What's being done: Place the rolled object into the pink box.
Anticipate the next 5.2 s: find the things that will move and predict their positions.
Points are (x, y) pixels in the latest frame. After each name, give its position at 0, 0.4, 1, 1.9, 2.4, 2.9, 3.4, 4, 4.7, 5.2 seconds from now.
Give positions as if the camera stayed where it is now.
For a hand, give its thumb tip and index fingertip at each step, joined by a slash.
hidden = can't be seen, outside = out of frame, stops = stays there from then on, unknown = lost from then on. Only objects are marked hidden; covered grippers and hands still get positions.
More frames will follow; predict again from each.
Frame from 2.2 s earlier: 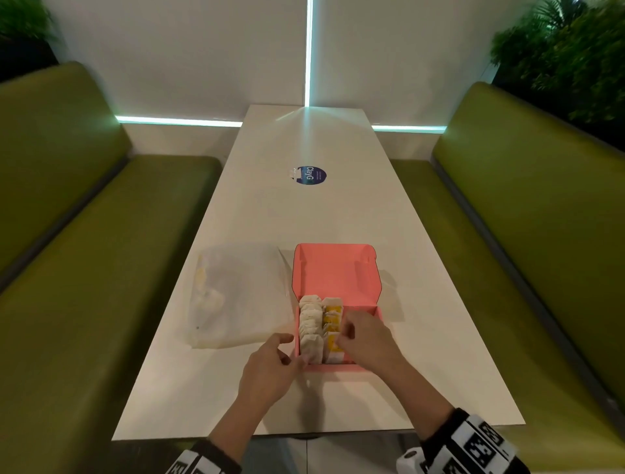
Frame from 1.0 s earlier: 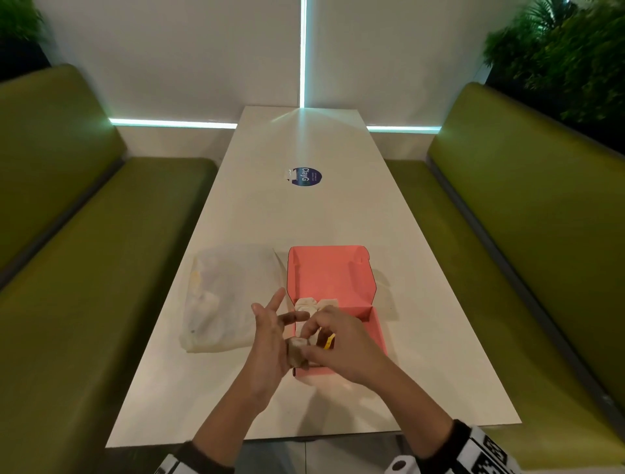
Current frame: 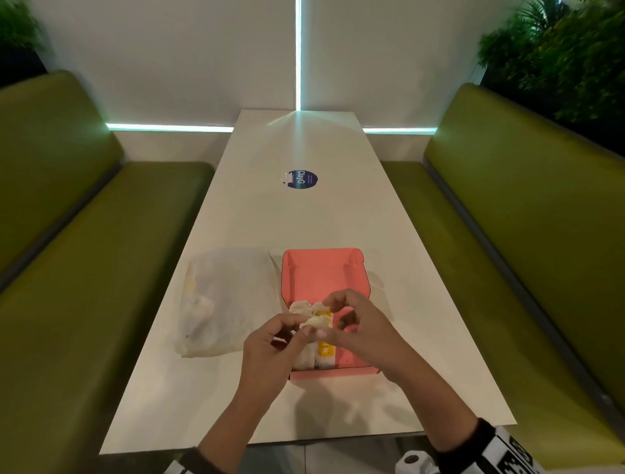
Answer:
rolled tea bag with yellow tag: (314, 324) (325, 311) (315, 335) (314, 336) (310, 340) (308, 339) (308, 331) (314, 329) (312, 331) (325, 329)
left hand: (308, 328)/(312, 323) (305, 326)/(303, 309) (312, 330)/(316, 329) (311, 334)/(319, 330) (308, 338)/(313, 334) (306, 333)/(313, 328) (311, 330)/(315, 320) (306, 322)/(307, 321) (304, 318)/(310, 323) (336, 348)/(319, 327)
right hand: (314, 331)/(321, 309) (331, 317)/(337, 319) (320, 339)/(326, 338) (316, 323)/(318, 319) (340, 326)/(336, 328) (337, 332)/(322, 333) (313, 347)/(311, 343) (304, 351)/(303, 328) (322, 328)/(317, 316) (330, 315)/(331, 309)

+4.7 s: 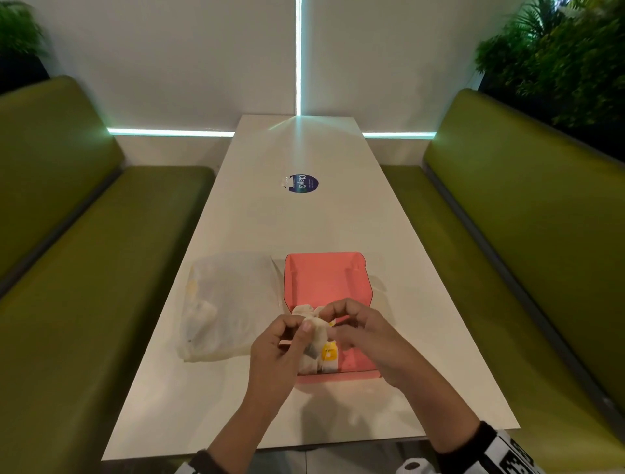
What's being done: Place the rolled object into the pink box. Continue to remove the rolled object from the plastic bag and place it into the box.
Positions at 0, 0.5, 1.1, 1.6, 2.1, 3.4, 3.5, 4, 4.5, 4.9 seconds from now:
pink cardboard box: (331, 310) (331, 310) (331, 310) (331, 310) (331, 310) (331, 310) (330, 310) (353, 316) stops
translucent white plastic bag: (231, 306) (231, 306) (231, 306) (231, 306) (231, 306) (231, 306) (231, 306) (230, 306) (224, 319) (228, 349)
rolled tea bag with yellow tag: (315, 335) (329, 334) (333, 330) (338, 354) (337, 363) (323, 354) (328, 355) (349, 361) stops
left hand: (307, 322)/(313, 327) (340, 352)/(322, 331) (321, 328)/(327, 317) (320, 348)/(323, 324) (315, 377)/(322, 352) (306, 372)/(301, 357) (307, 372)/(302, 356) (283, 322)/(275, 307) (238, 350)/(252, 334) (214, 404)/(227, 331)
right hand: (326, 332)/(320, 320) (333, 319)/(334, 313) (330, 347)/(329, 330) (337, 363)/(341, 357) (332, 363)/(349, 373) (319, 362)/(335, 371) (312, 376)/(320, 374) (348, 376)/(336, 367) (327, 351)/(315, 349) (274, 352)/(266, 338)

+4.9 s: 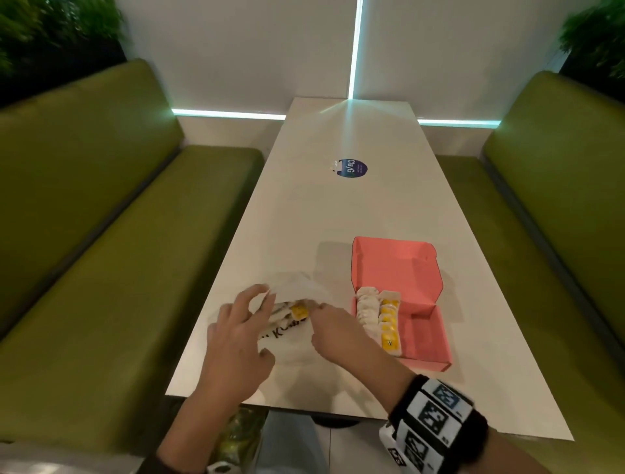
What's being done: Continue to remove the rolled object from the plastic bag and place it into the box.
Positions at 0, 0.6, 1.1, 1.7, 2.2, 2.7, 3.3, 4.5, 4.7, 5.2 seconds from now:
bunch of tea bags: (293, 313) (284, 316) (306, 316) (370, 310) (383, 326) (356, 323) (331, 298) (356, 307) (368, 317) (365, 316)
rolled tea bag with yellow tag: hidden hidden hidden hidden hidden (395, 305) (389, 316) (414, 289) (399, 336) (405, 306)
left hand: (263, 362)/(278, 298) (259, 357)/(277, 293) (282, 350)/(289, 292) (332, 286)/(349, 273) (398, 335)/(394, 311) (390, 321)/(384, 313) (352, 286)/(347, 279) (383, 304)/(391, 295) (405, 325)/(402, 298) (397, 319)/(399, 303)
right hand: (318, 325)/(310, 311) (291, 323)/(286, 316) (322, 309)/(311, 305) (379, 311)/(376, 303) (394, 315)/(394, 291) (401, 305)/(401, 297) (389, 314)/(391, 312) (419, 294)/(427, 296) (398, 323)/(402, 322) (409, 299)/(420, 304)

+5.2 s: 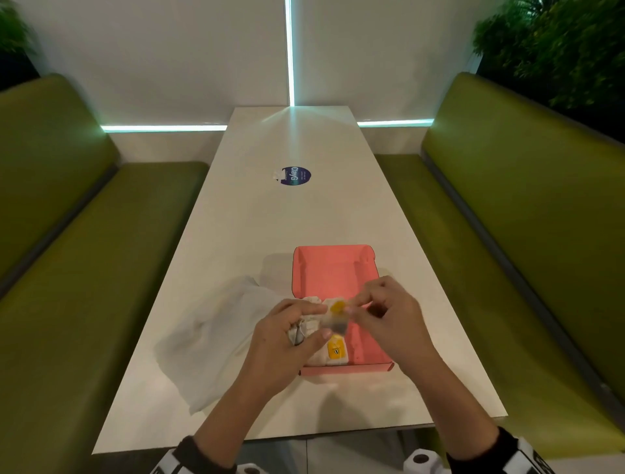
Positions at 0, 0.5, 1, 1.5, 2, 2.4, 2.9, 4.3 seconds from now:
bunch of tea bags: (296, 333) (303, 335) (308, 331) (295, 324) (297, 329) (295, 332) (293, 329) (307, 370)
rolled tea bag with yellow tag: (337, 317) (336, 331) (338, 328) (326, 318) (330, 318) (335, 323) (327, 314) (348, 312)
left hand: (330, 330)/(330, 314) (334, 334)/(335, 330) (338, 325)/(336, 309) (322, 314)/(318, 325) (329, 319)/(328, 313) (328, 325)/(327, 318) (322, 318)/(321, 322) (323, 359)/(327, 353)
right hand: (341, 308)/(349, 312) (338, 328)/(344, 326) (338, 327)/(339, 318) (335, 325)/(336, 325) (334, 329)/(335, 331) (324, 334)/(323, 316) (329, 331)/(328, 309) (350, 309)/(352, 312)

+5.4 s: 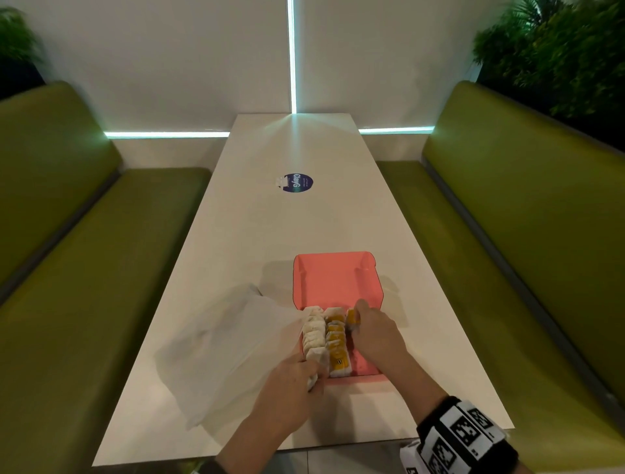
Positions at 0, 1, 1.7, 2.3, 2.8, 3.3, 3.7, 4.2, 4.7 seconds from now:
bunch of tea bags: (311, 381) (311, 363) (294, 352) (301, 349) (290, 342) (301, 355) (300, 351) (301, 349) (293, 339)
rolled tea bag with yellow tag: hidden hidden (327, 333) (335, 345) (334, 383) (328, 343) (344, 326) (331, 342) (323, 331)
left hand: (328, 367)/(331, 360) (300, 323)/(320, 328) (321, 343)/(322, 344) (324, 347)/(323, 319) (308, 331)/(314, 326) (334, 355)/(329, 344) (331, 350)/(323, 319) (323, 339)/(325, 345) (315, 325)/(320, 324)
right hand: (356, 322)/(355, 313) (310, 382)/(312, 355) (337, 345)/(335, 321) (328, 352)/(321, 328) (336, 359)/(337, 363) (334, 342)/(337, 335) (340, 319)/(352, 323) (328, 363)/(336, 334) (339, 335)/(338, 349)

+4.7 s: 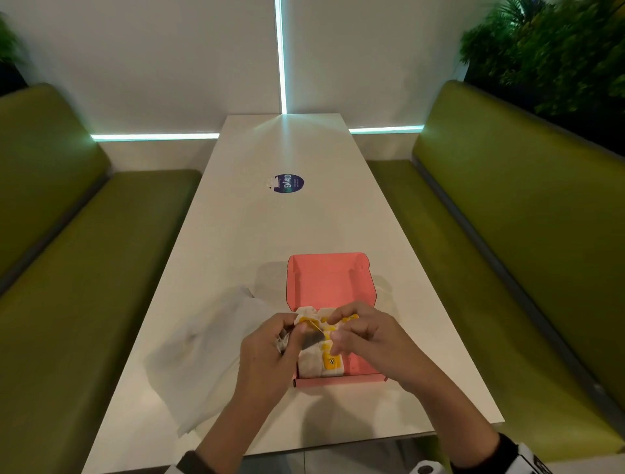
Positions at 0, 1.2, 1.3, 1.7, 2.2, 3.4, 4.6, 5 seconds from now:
bunch of tea bags: (283, 340) (290, 341) (293, 341) (307, 357) (303, 371) (307, 380) (303, 367) (294, 362)
rolled tea bag with yellow tag: (313, 331) (324, 327) (327, 328) (338, 344) (350, 347) (348, 328) (349, 319) hidden
left hand: (306, 326)/(310, 325) (314, 325)/(317, 326) (316, 327)/(319, 325) (335, 353)/(335, 347) (323, 363)/(328, 346) (322, 367)/(321, 364) (296, 330)/(313, 345) (292, 328)/(307, 349)
right hand: (329, 335)/(328, 349) (327, 357)/(329, 330) (326, 349)/(325, 326) (336, 341)/(335, 334) (354, 345)/(357, 346) (355, 327)/(355, 317) (313, 361)/(310, 347) (312, 354)/(317, 345)

